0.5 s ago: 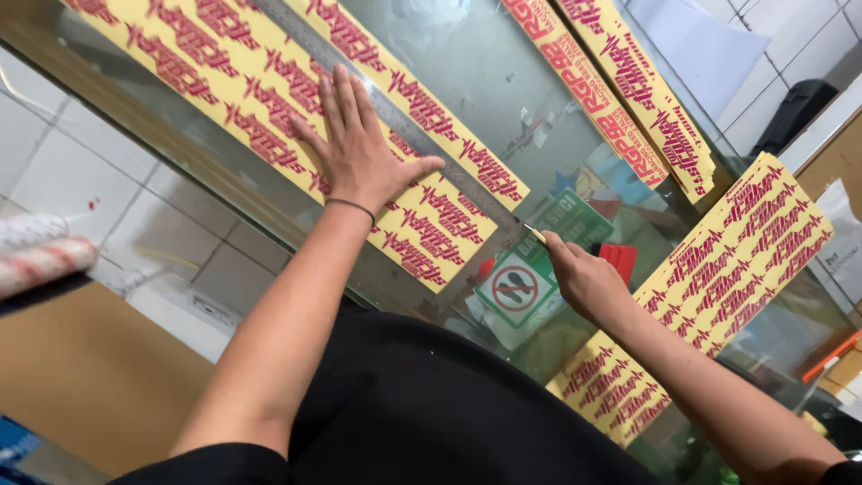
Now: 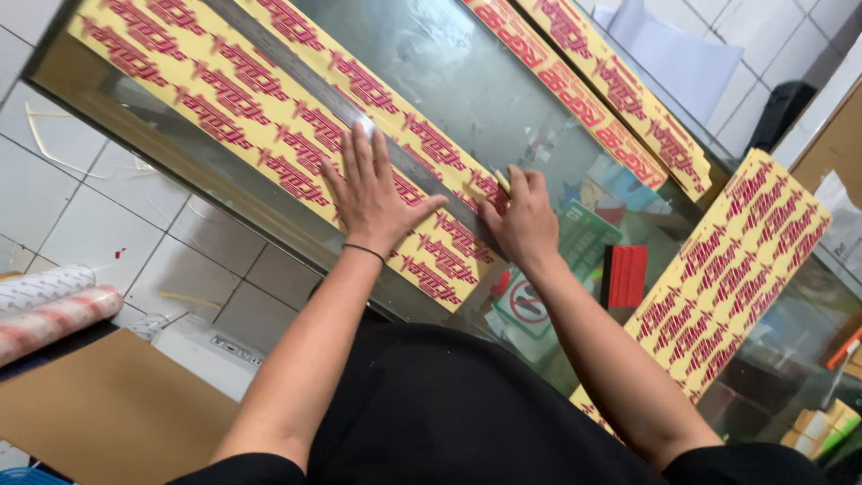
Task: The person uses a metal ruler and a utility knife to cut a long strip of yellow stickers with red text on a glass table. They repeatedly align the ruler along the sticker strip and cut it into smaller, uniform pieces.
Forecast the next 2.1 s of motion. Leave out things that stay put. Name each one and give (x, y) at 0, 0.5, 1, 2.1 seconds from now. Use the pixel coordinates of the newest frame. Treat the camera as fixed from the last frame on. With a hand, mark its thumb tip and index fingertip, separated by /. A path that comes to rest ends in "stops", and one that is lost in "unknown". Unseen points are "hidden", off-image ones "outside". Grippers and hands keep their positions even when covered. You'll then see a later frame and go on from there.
utility knife: (502, 182) (541, 158) (557, 138) (489, 293)
long metal ruler: (353, 119) (334, 107) (340, 115) (370, 134)
narrow yellow sticker strip with red text: (368, 90) (360, 54) (372, 24) (411, 12)
left hand: (445, 203)/(378, 132) (426, 207)/(377, 142) (339, 46)/outside (258, 63)/(234, 15)
right hand: (486, 209)/(509, 171) (525, 169)/(536, 171) (533, 153)/(551, 160) (501, 284)/(509, 263)

